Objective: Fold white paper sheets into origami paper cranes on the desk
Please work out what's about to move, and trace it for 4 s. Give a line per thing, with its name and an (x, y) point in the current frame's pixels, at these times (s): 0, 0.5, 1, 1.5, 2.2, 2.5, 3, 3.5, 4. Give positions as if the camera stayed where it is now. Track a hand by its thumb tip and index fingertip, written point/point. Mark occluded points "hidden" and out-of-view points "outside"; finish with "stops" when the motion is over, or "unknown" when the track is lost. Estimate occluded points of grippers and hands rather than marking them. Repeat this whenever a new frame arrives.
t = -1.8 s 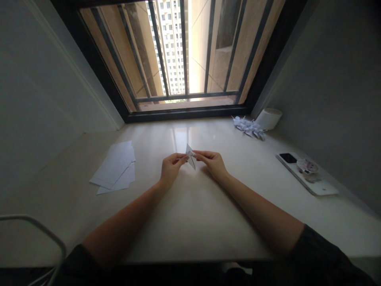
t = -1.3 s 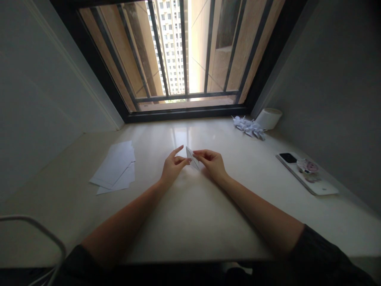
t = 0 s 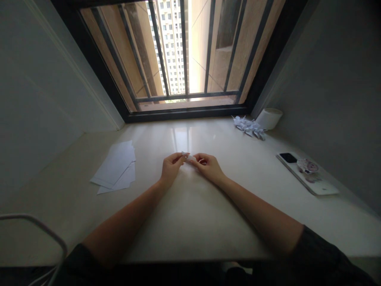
left hand: (188, 156)/(190, 156) (184, 153)/(187, 155) (190, 157)/(191, 158) (186, 154)/(190, 157) (190, 157)/(193, 159) (187, 155)/(190, 153) (192, 160)/(193, 159) (187, 156)/(184, 148) (190, 158)/(190, 154)
right hand: (190, 161)/(192, 165) (189, 163)/(195, 171) (189, 163)/(194, 170) (188, 165)/(194, 172) (187, 168)/(187, 168) (191, 160)/(190, 167) (197, 154)/(203, 150) (193, 159)/(192, 154) (192, 160)/(190, 149)

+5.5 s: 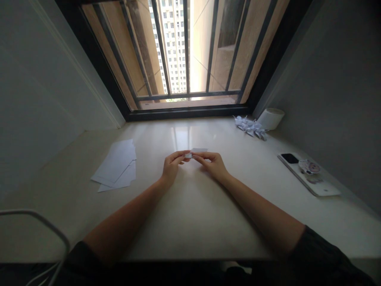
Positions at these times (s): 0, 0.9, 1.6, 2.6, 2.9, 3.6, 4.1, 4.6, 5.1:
left hand: (185, 156)/(189, 152) (192, 159)/(192, 155) stops

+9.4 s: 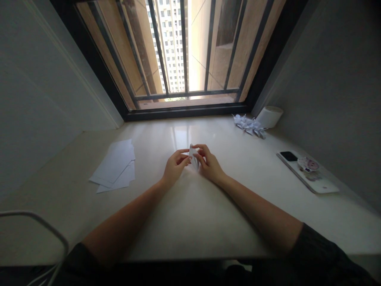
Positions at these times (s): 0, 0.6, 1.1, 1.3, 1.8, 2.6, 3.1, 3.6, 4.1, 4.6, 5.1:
partly folded white paper crane: (193, 156) (188, 152) stops
left hand: (191, 157)/(190, 151) (188, 156)/(176, 142) (189, 156)/(187, 148) (190, 157)/(189, 148) (190, 157)/(190, 154) (188, 156)/(187, 155) stops
right hand: (197, 155)/(194, 148) (196, 154)/(194, 153) (192, 158)/(190, 153) (192, 159)/(190, 153) (194, 156)/(192, 154) (194, 156)/(194, 154) (195, 156)/(195, 151) (195, 156)/(195, 152) (195, 156)/(195, 152) (196, 156)/(196, 151) (196, 155)/(202, 155)

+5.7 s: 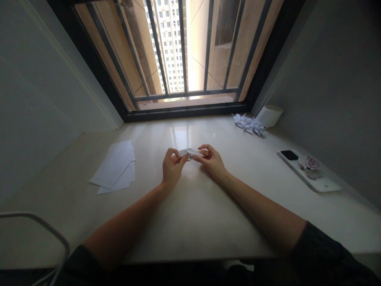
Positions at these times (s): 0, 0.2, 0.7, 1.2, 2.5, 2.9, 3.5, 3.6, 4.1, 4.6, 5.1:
left hand: (189, 155)/(178, 157) (188, 154)/(177, 156) (185, 153)/(175, 152) (189, 156)/(179, 143) (188, 155)/(185, 150) (191, 158)/(188, 149) (190, 157)/(189, 155) stops

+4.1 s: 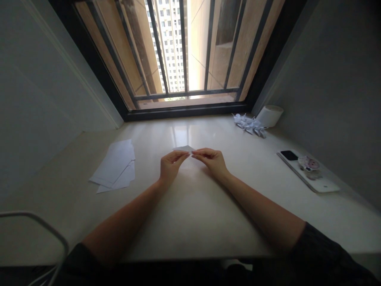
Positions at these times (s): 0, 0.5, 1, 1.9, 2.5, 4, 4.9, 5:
partly folded white paper crane: (186, 149) (187, 149) (187, 149) (189, 150) (187, 150) (197, 151) (199, 155) (199, 155)
left hand: (189, 156)/(188, 154) (188, 155)/(188, 152) (188, 155)/(188, 152) (187, 156)/(183, 156) (186, 154)/(178, 157) (190, 156)/(191, 157) (193, 160)/(193, 162) (193, 161)/(193, 162)
right hand: (194, 157)/(193, 153) (194, 156)/(194, 152) (195, 156)/(195, 152) (195, 155)/(199, 149) (195, 155)/(195, 146) (194, 156)/(204, 151) (200, 150)/(208, 145) (201, 150)/(208, 145)

